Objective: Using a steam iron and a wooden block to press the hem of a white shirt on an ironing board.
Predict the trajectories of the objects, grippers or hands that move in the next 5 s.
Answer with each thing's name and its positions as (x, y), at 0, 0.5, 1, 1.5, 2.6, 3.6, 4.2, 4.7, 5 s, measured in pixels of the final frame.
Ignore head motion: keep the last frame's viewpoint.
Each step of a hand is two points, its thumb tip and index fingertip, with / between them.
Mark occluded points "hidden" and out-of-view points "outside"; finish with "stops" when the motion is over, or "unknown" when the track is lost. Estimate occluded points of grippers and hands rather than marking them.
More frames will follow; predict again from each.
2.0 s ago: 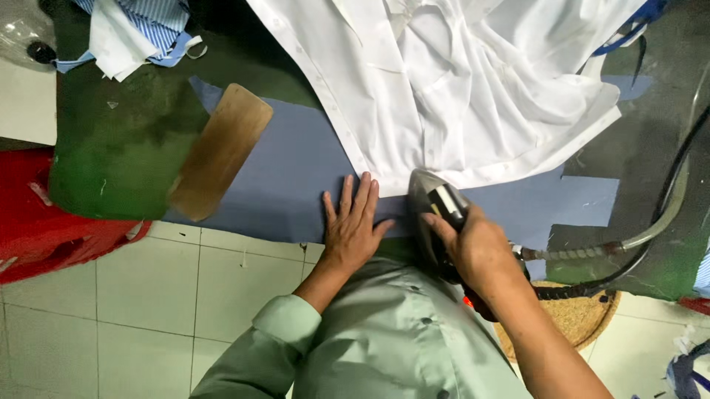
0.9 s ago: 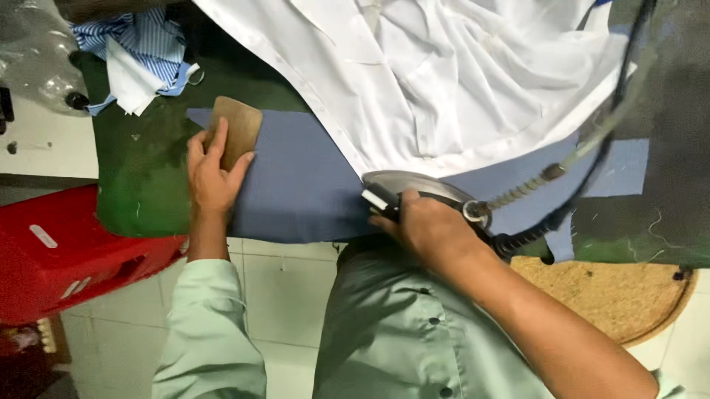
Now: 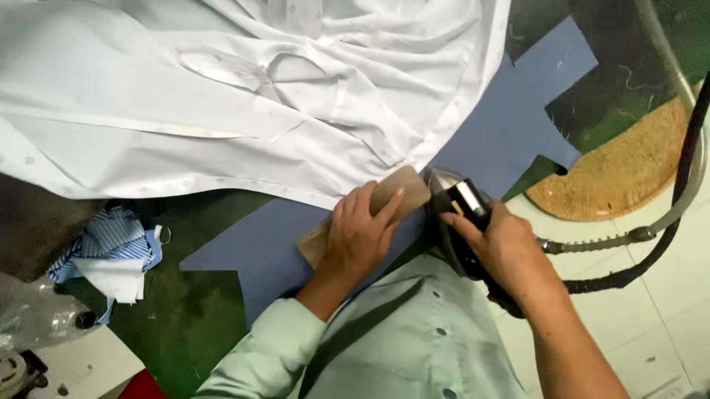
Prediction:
black steam iron: (466, 227) (529, 194) outside outside stops
wooden block: (364, 216) (370, 220) (372, 219) (300, 282) (256, 300) stops
white shirt: (277, 94) (277, 94) (277, 94) (277, 94) (346, 81) (331, 74) (326, 64) (239, 161) (292, 145)
left hand: (395, 223)/(402, 189) (399, 219)/(409, 192) (409, 218)/(414, 186) (328, 277)/(318, 251) (343, 213)/(345, 218) (382, 196)/(380, 189) (320, 163)/(324, 164) (327, 191)/(320, 183) (373, 158)/(370, 154)
right hand: (441, 218)/(478, 219) (522, 176)/(539, 173) outside (634, 32)/(643, 1) (479, 88)/(483, 88) (414, 170)/(394, 184) (389, 160)/(402, 158) (361, 150)/(387, 167) (409, 151)/(421, 155)

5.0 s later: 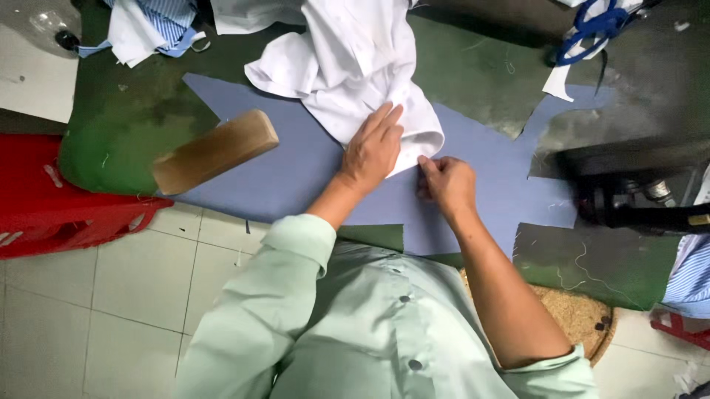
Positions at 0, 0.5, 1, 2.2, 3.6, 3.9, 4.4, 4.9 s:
black steam iron: (635, 191) (635, 191) (635, 191) (635, 191) (620, 176) (480, 227) (468, 211) (480, 204)
white shirt: (355, 78) (359, 78) (367, 79) (367, 83) (370, 82) (374, 76) (372, 80) (393, 85)
left hand: (400, 133)/(401, 129) (432, 144)/(451, 130) (406, 144)/(428, 136) (397, 140)/(416, 127) (416, 150)/(446, 145) (433, 153)/(454, 141) (426, 156)/(446, 146) (408, 167)/(427, 157)
right hand: (421, 160)/(425, 173) (399, 190)/(418, 157) (392, 200)/(400, 168) (375, 186)/(382, 188) (603, 194)/(623, 198) (465, 197)/(496, 206) (453, 173)/(476, 191) (432, 185)/(454, 188)

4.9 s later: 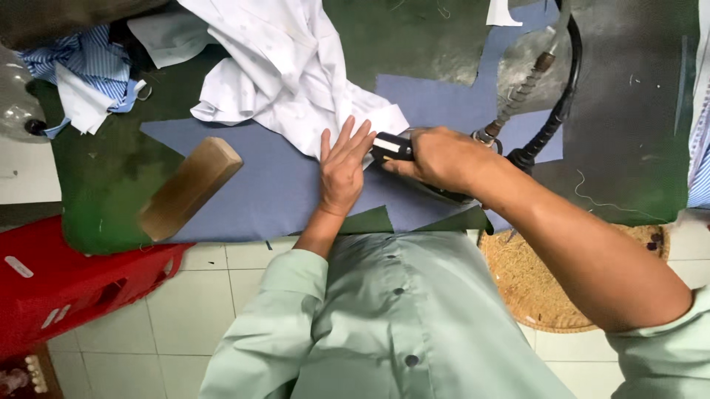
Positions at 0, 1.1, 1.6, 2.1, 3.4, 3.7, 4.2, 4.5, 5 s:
black steam iron: (438, 164) (400, 185) (385, 204) (399, 202) (432, 174) (427, 172) (395, 182) (376, 201) (386, 198)
white shirt: (288, 78) (276, 89) (268, 68) (269, 53) (269, 53) (270, 58) (266, 70) (262, 59) (264, 56)
left hand: (362, 148)/(377, 132) (332, 180)/(346, 161) (337, 181)/(347, 156) (353, 163)/(363, 141) (351, 154)/(366, 135) (343, 165)/(352, 140) (331, 183)/(331, 156) (331, 181)/(330, 153) (339, 180)/(340, 152)
right hand: (384, 161)/(412, 155) (353, 211)/(376, 195) (343, 217)/(376, 214) (351, 204)/(380, 207) (374, 158)/(407, 167) (368, 184)/(394, 180) (343, 212)/(367, 196) (344, 216)/(363, 211) (346, 219)/(374, 214)

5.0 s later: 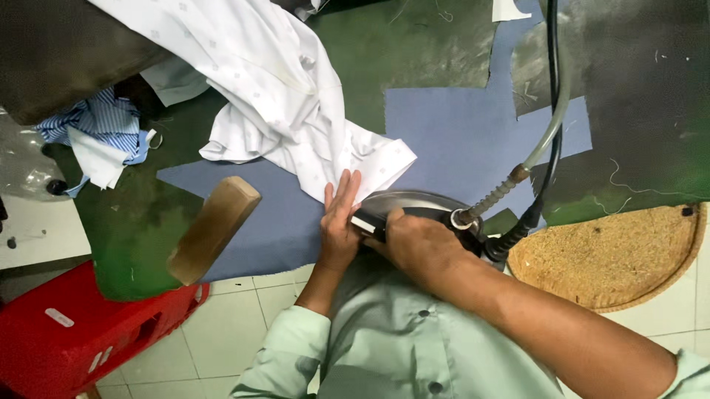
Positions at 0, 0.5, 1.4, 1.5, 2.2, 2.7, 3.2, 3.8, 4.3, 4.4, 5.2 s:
black steam iron: (413, 222) (434, 210) (435, 208) (438, 210) (451, 213) (472, 206) (440, 203) (468, 201) (464, 200) (475, 196) (437, 204)
white shirt: (268, 94) (268, 88) (268, 75) (270, 73) (272, 78) (274, 86) (277, 93) (288, 96) (276, 87) (279, 84) (281, 104)
left hand: (360, 205)/(357, 176) (374, 182)/(383, 153) (391, 143)/(407, 113) (390, 144)/(407, 114) (390, 160)/(406, 136) (387, 166)/(400, 142) (362, 200)/(355, 170) (393, 161)/(400, 130) (397, 160)/(409, 130) (399, 155)/(412, 125) (369, 204)/(352, 179)
right hand: (372, 243)/(400, 233) (386, 210)/(420, 212) (413, 168)/(443, 185) (413, 169)/(441, 184) (414, 171)/(442, 184) (412, 181)/(440, 180) (374, 231)/(397, 211) (429, 178)/(462, 180) (417, 185)/(447, 184) (425, 180)/(458, 182) (378, 241)/(403, 217)

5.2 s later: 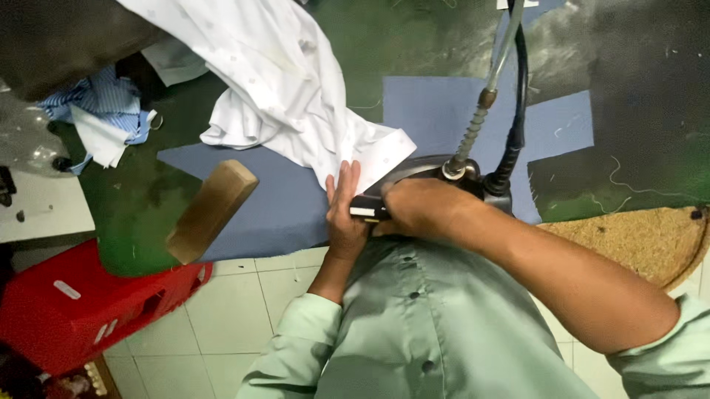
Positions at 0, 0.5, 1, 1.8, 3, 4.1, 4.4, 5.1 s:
black steam iron: (427, 194) (511, 167) (572, 73) (574, 85) stops
wooden block: (212, 211) (212, 211) (208, 218) (382, 209) (413, 218) (451, 192) (425, 214) (442, 214)
white shirt: (277, 86) (290, 100) (286, 103) (286, 103) (274, 89) (267, 72) (260, 74) (260, 64)
left hand: (363, 192)/(348, 166) (365, 179)/(367, 156) (271, 197)/(233, 176) (368, 175)/(364, 171) (370, 201)/(369, 172) (412, 142)/(436, 120) (361, 195)/(381, 178) (424, 144)/(424, 129)
right hand: (369, 229)/(397, 206) (507, 175)/(517, 156) (575, 99)/(603, 98) (370, 220)/(390, 157) (388, 218)/(390, 182) (403, 167)/(417, 144) (380, 201)/(387, 170) (388, 191)/(401, 179)

